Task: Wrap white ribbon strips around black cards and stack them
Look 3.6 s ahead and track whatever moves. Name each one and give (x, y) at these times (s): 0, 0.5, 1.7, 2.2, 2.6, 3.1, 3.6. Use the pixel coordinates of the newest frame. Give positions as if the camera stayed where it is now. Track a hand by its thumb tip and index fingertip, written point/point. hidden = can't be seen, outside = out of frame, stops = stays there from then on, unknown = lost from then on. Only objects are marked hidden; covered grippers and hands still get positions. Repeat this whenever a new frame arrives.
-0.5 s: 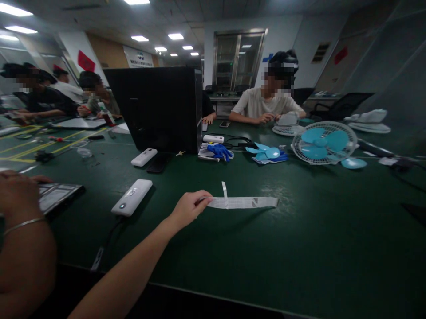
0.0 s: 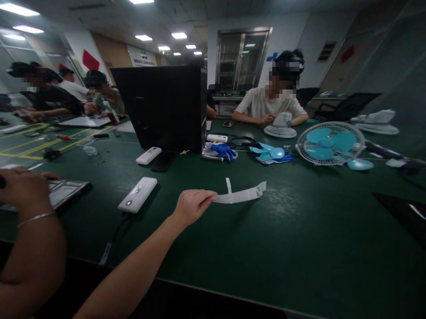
white ribbon strip: (240, 196) (230, 184) (255, 191) (244, 211) (245, 217) (248, 227) (249, 228)
left hand: (214, 199)/(217, 195) (205, 188)/(208, 188) (207, 186)/(207, 193) (221, 200)/(220, 205) (221, 207)/(222, 216) (220, 216)/(216, 217) (219, 219)/(215, 212)

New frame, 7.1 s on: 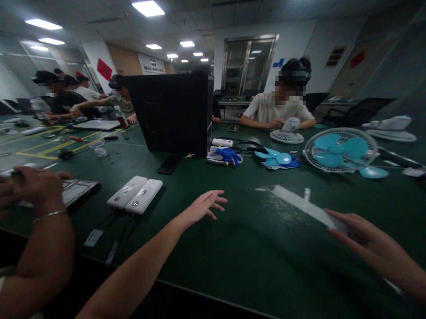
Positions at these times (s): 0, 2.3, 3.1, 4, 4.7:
white ribbon strip: (323, 215) (257, 174) (250, 191) (248, 214) (252, 220)
glossy black card: hidden (326, 207) (235, 214) stops
left hand: (217, 194)/(224, 193) (212, 192)/(217, 187) (218, 195)/(223, 193) (225, 206)/(231, 208) (222, 213)/(216, 214)
right hand: (338, 230)/(324, 210) (316, 225)/(318, 212) (263, 238)/(249, 214) (263, 223)/(244, 208) (255, 223)/(241, 214)

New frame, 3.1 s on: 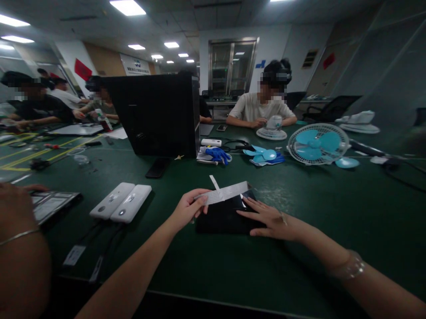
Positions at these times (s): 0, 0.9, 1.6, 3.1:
white ribbon strip: (238, 189) (237, 212) (243, 217) (242, 220)
left hand: (207, 196)/(212, 193) (215, 206)/(221, 208) (213, 214)/(208, 215) (200, 190)/(199, 199)
right hand: (253, 234)/(240, 211) (252, 220)/(233, 206) (245, 220)/(232, 213) (238, 235)/(226, 209)

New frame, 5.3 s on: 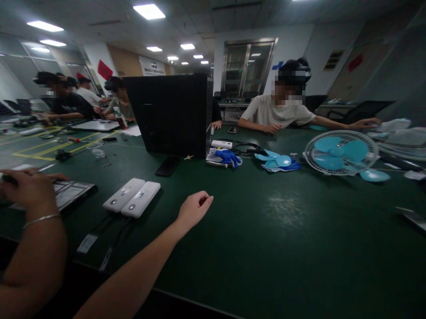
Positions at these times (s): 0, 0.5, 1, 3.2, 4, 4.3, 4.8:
white ribbon strip: hidden hidden (329, 205) (266, 250) (266, 258) (259, 261) (256, 258)
glossy black card: (418, 229) (418, 229) (418, 229) hidden (334, 210) (267, 206) (239, 219)
left hand: (211, 198)/(210, 205) (212, 198)/(210, 205) (216, 200)/(222, 202) (230, 236)/(230, 236) (229, 242)/(229, 242) (221, 250)/(218, 247) (218, 244)/(216, 243)

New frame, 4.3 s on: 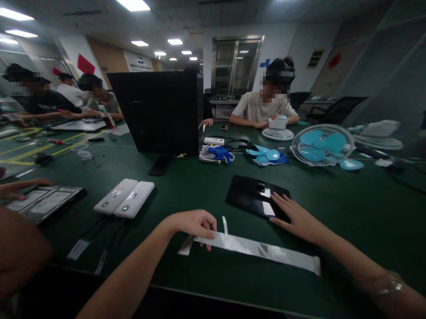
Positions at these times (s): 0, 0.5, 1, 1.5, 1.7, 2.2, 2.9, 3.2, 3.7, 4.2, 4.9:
white ribbon strip: (253, 248) (250, 246) (244, 233) (247, 223) (247, 222) (250, 223) (252, 223) (252, 223) (253, 224) (251, 223) (265, 217)
glossy black card: (258, 198) (233, 211) (232, 210) (232, 210) (232, 210) (232, 210) (232, 210) (232, 210) (232, 211) (230, 211) (247, 204)
left hand: (218, 241)/(214, 239) (215, 237)/(212, 236) (221, 229)/(216, 230) (211, 216)/(207, 220) (211, 214)/(207, 217) (212, 219)/(208, 217) (212, 219)/(207, 219) (213, 212)/(206, 215) (211, 205)/(205, 210) stops
right hand: (271, 218)/(272, 196) (252, 236)/(245, 204) (244, 241)/(229, 224) (251, 228)/(234, 220) (250, 227)/(233, 219) (251, 228)/(234, 220) (248, 228)/(234, 220) (249, 228)/(234, 217) (247, 235)/(230, 226) (245, 237)/(233, 202) (259, 227)/(251, 197)

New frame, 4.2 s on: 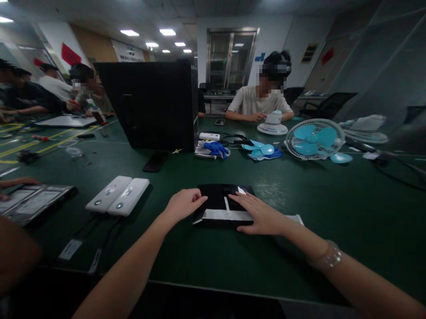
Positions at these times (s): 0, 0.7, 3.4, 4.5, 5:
white ribbon strip: (246, 216) (260, 210) (343, 197) (255, 231) (254, 228)
glossy black card: (226, 205) (243, 197) (404, 208) (413, 212) (344, 202)
left hand: (206, 197)/(200, 204) (206, 197)/(199, 204) (207, 195)/(207, 201) (216, 218)/(216, 220) (217, 220)/(215, 223)
right hand: (241, 230)/(229, 196) (254, 220)/(246, 191) (339, 194)/(332, 187) (383, 208)/(401, 204) unknown

